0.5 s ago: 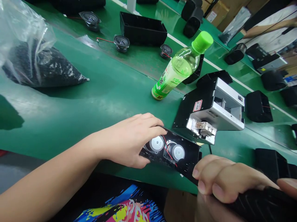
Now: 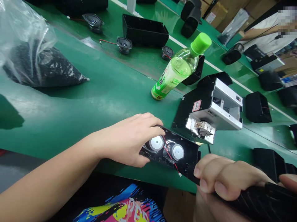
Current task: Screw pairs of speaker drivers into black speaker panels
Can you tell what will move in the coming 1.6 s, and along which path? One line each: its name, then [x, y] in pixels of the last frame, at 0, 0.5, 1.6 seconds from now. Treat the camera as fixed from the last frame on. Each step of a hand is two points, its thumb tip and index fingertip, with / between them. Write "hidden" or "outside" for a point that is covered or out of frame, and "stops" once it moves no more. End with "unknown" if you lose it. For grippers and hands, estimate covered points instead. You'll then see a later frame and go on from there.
left hand: [145, 155]/[164, 138] [144, 157]/[164, 140] [144, 145]/[152, 138]

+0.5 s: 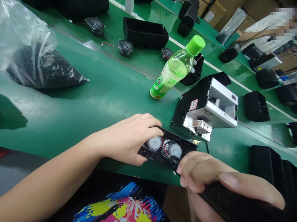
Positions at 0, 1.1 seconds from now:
black electric screwdriver: [232, 202] outside
left hand: [143, 155]/[162, 139] [144, 144]/[151, 137]

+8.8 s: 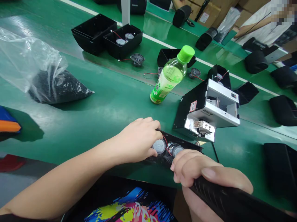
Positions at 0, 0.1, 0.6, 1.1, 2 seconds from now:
black electric screwdriver: [227, 200] [228, 202] [249, 214] hidden outside
black speaker panel with two drivers: [168, 151] [168, 150] [169, 150] [184, 158] [187, 159]
left hand: [155, 153]/[159, 141] [154, 153]/[158, 142] [148, 161]/[161, 136] [151, 160]/[172, 135] [160, 171]/[173, 129]
right hand: [220, 191]/[210, 180] [220, 191]/[210, 182] [220, 200]/[213, 174] unknown

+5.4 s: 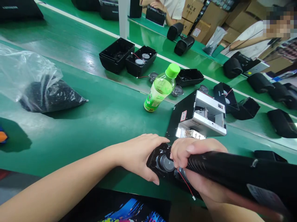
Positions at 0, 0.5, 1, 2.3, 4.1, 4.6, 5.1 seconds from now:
black electric screwdriver: [232, 173] [243, 163] hidden outside hidden outside outside
black speaker panel with two drivers: [173, 168] [174, 168] [178, 170] [175, 169] [168, 164] stops
left hand: [162, 188]/[173, 146] [159, 190]/[172, 144] [153, 184]/[166, 140] [152, 182]/[173, 142] [152, 180]/[171, 144] stops
right hand: [200, 171]/[194, 154] [278, 198]/[193, 143] unknown

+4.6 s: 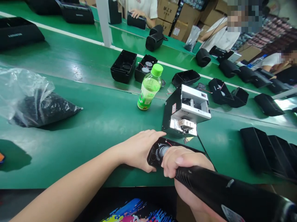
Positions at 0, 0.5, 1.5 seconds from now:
black electric screwdriver: [218, 191] [203, 184] outside
black speaker panel with two drivers: [166, 153] [166, 154] [171, 157]
left hand: [153, 172]/[167, 136] [154, 171]/[167, 137] [148, 163]/[158, 132]
right hand: [206, 192]/[178, 165] [170, 214]/[163, 153] outside/[284, 113]

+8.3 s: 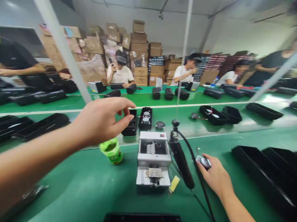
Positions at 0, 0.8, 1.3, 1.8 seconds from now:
speaker driver with red wire: [205, 162] [203, 161] [217, 166] outside
speaker driver with red wire: [160, 125] [174, 113] [135, 162] outside
left hand: [129, 114]/[128, 109] [177, 108]/[171, 111] unknown
right hand: [198, 160]/[202, 155] [198, 160]/[202, 155] [217, 160]/[217, 156] outside

